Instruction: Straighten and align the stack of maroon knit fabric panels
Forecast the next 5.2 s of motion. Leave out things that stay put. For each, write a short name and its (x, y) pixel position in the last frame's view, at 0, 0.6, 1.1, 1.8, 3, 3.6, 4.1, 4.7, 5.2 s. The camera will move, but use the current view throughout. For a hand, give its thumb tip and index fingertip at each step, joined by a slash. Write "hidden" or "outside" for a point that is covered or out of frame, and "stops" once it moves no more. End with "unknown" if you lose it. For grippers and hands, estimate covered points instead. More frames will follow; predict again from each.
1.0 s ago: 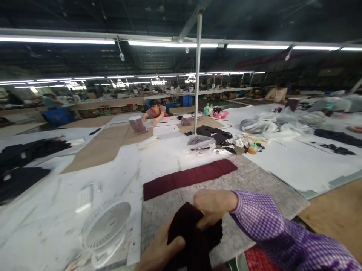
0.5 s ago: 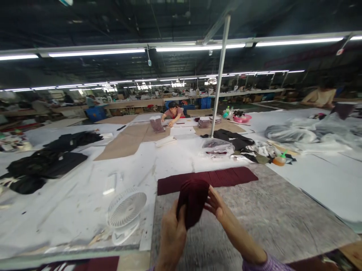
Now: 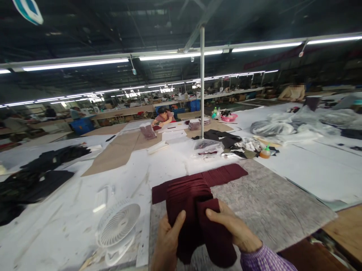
stack of maroon knit fabric panels: (195, 220) (193, 229) (189, 224) (195, 223) (196, 223) (189, 219) (193, 219) (192, 219) (190, 219)
left hand: (186, 210)/(189, 202) (185, 216)/(188, 214) (171, 212)/(183, 208) (185, 218)/(187, 211) (176, 221)/(181, 209) (180, 214)/(183, 209) (183, 211)/(181, 196) (185, 213)/(183, 200) (183, 211)/(187, 203)
right hand: (204, 208)/(197, 201) (202, 193)/(202, 188) (194, 206)/(191, 203) (199, 214)/(194, 200) unknown

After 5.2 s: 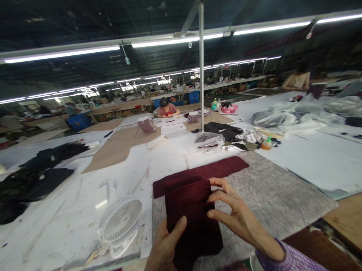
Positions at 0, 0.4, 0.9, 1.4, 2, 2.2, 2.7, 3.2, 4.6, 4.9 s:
stack of maroon knit fabric panels: (192, 220) (185, 215) (191, 216) (193, 218) (189, 215) (188, 215) (189, 216) (192, 221) (187, 217) (186, 215)
left hand: (185, 213)/(188, 202) (178, 204)/(182, 194) (185, 208)/(188, 198) (186, 210)/(188, 197) (182, 208)/(184, 196) (181, 207)/(183, 197) (182, 208)/(181, 193) (184, 213)/(184, 197) (179, 212)/(182, 202) (179, 210)/(179, 195)
right hand: (207, 210)/(208, 208) (204, 230)/(196, 225) (200, 209)/(201, 213) (206, 208)/(206, 201) (201, 211)/(199, 209) (196, 213)/(193, 214) (197, 214)/(193, 213) (203, 205)/(203, 193) (198, 211)/(195, 201) (193, 212)/(189, 208)

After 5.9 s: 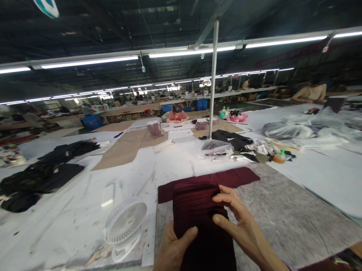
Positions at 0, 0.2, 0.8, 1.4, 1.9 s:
stack of maroon knit fabric panels: (203, 227) (201, 229) (195, 227) (196, 224) (195, 222)
left hand: (196, 225)/(199, 215) (197, 227)/(199, 213) (191, 220)/(193, 210) (189, 215)/(190, 208) (190, 218)/(188, 206)
right hand: (214, 214)/(213, 203) (214, 215)/(213, 203) (216, 226)/(214, 218) (205, 230)/(197, 217) (203, 224)/(199, 229)

